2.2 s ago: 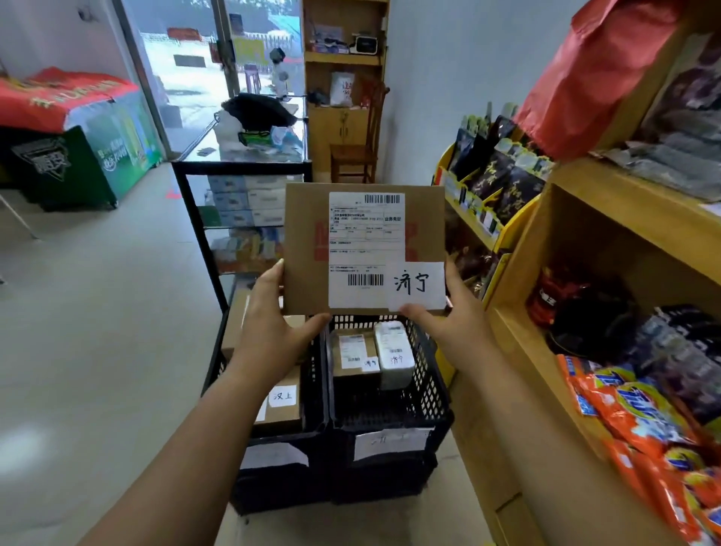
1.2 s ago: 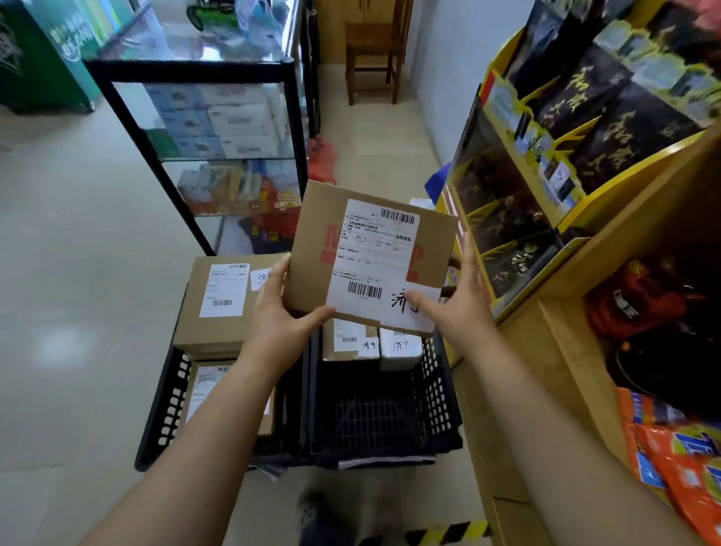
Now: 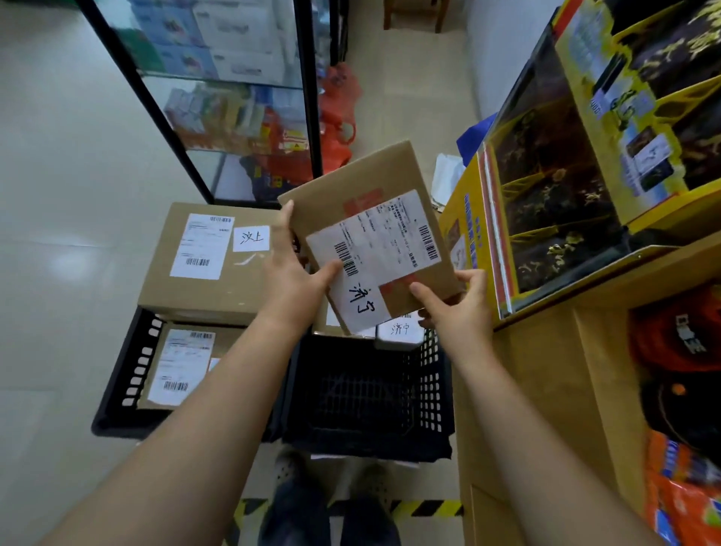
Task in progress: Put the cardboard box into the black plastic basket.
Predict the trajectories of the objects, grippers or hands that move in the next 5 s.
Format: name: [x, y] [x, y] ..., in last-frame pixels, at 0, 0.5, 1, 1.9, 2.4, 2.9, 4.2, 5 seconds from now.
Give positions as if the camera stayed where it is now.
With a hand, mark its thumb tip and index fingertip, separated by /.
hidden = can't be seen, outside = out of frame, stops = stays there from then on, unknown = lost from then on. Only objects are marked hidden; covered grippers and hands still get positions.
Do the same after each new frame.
cardboard box with red print: [372, 239] [377, 237] [367, 270] [352, 302] [353, 304] [347, 291] [342, 303] hidden
left hand: [336, 262]/[290, 202] [363, 302]/[347, 226] [350, 336]/[335, 273] [343, 335]/[330, 314] [338, 348]/[330, 323] [330, 336]/[324, 318] [328, 304]/[318, 256] unknown
right hand: [412, 285]/[445, 276] [413, 290]/[435, 275] [394, 314]/[423, 286] [377, 330]/[390, 310] [373, 341]/[389, 320] [365, 329]/[381, 306] [371, 304]/[387, 256] unknown

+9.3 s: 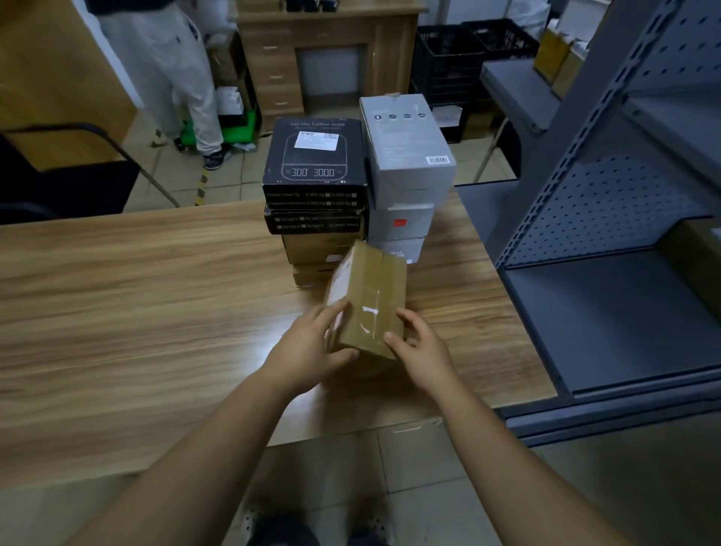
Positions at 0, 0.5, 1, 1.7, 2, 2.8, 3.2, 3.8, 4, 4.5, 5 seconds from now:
small plain cardboard box: [367, 301] [388, 314] [369, 312] [321, 300] [225, 198] outside outside hidden hidden hidden hidden
left hand: [356, 352]/[345, 295] [366, 357]/[353, 317] [355, 362]/[336, 312] [309, 376]/[276, 311] [221, 324]/[148, 222] outside outside unknown
right hand: [384, 335]/[391, 309] [400, 351]/[409, 320] [381, 362]/[403, 304] [339, 374]/[367, 290] [264, 316]/[313, 190] outside outside unknown

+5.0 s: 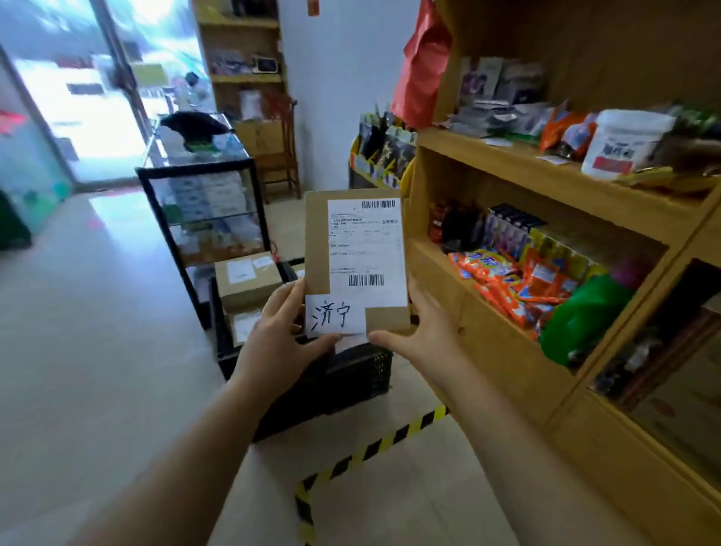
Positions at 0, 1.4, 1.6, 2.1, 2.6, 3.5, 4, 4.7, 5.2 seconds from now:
small plain cardboard box: [356, 262] [389, 221] [381, 223] [351, 209] [352, 198] [359, 241] [358, 262] [356, 270] [354, 274]
left hand: [336, 337]/[309, 271] [386, 264]/[359, 222] [384, 263]/[352, 227] [353, 238]/[328, 209] [349, 220]/[330, 197] [358, 254]/[345, 242] [357, 274]/[344, 263] [355, 282]/[342, 272] [353, 287]/[342, 279]
right hand: [371, 331]/[397, 262] [408, 259]/[421, 216] [399, 261]/[406, 219] [365, 237]/[372, 202] [362, 220]/[371, 191] [371, 250]/[373, 236] [369, 269]/[372, 258] [369, 276]/[370, 266] [365, 282]/[366, 273]

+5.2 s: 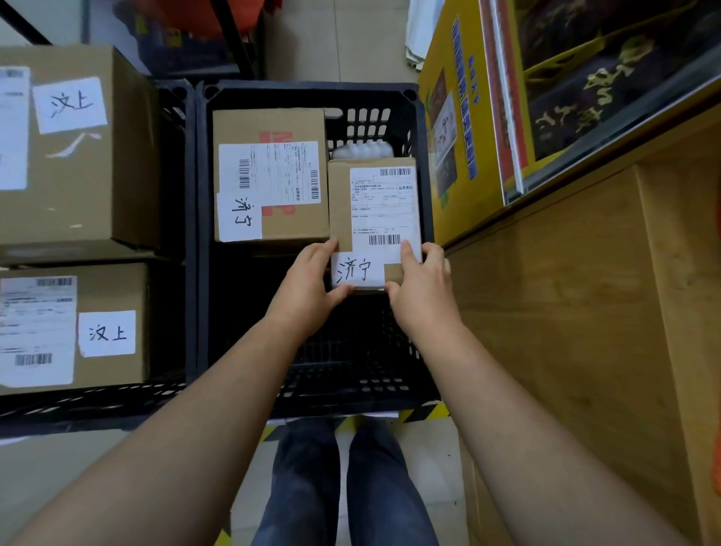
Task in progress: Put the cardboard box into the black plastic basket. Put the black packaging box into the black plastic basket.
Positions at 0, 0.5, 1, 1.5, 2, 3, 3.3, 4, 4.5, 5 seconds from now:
small plain cardboard box: [375, 223] [375, 223] [376, 211] [372, 177] [372, 176] [355, 238] [355, 238] hidden hidden hidden
left hand: [350, 283]/[329, 233] [351, 280]/[333, 237] [346, 274]/[330, 242] [345, 233]/[335, 205] [353, 225]/[341, 197] unknown
right hand: [390, 278]/[409, 236] [382, 280]/[403, 239] [379, 264]/[387, 230] [382, 224]/[389, 196] [377, 225]/[388, 198] unknown

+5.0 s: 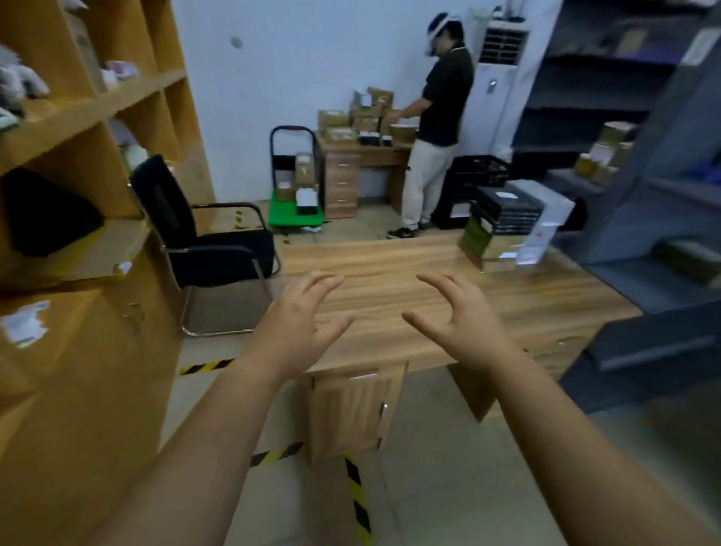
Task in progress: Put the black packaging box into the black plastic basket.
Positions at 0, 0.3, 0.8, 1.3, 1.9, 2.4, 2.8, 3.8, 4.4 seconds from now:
flat black coffee scale box: [507, 199] [507, 199] [507, 199] [507, 199] [507, 199] [507, 199] [505, 197] [519, 179] [505, 193]
left hand: [351, 311]/[341, 273] [445, 291]/[438, 259] [534, 244]/[524, 224] [538, 215]/[529, 203] [535, 195]/[527, 186] [514, 208]/[505, 196] [503, 210]/[498, 202] [524, 188]/[519, 169] [508, 205]/[493, 198]
right hand: [405, 312]/[416, 273] [492, 296]/[507, 266] [569, 247]/[581, 225] [562, 222]/[568, 209] [557, 201]/[559, 193] [530, 205]/[525, 196] [527, 208]/[520, 202] [535, 176]/[530, 171] [531, 188]/[528, 187]

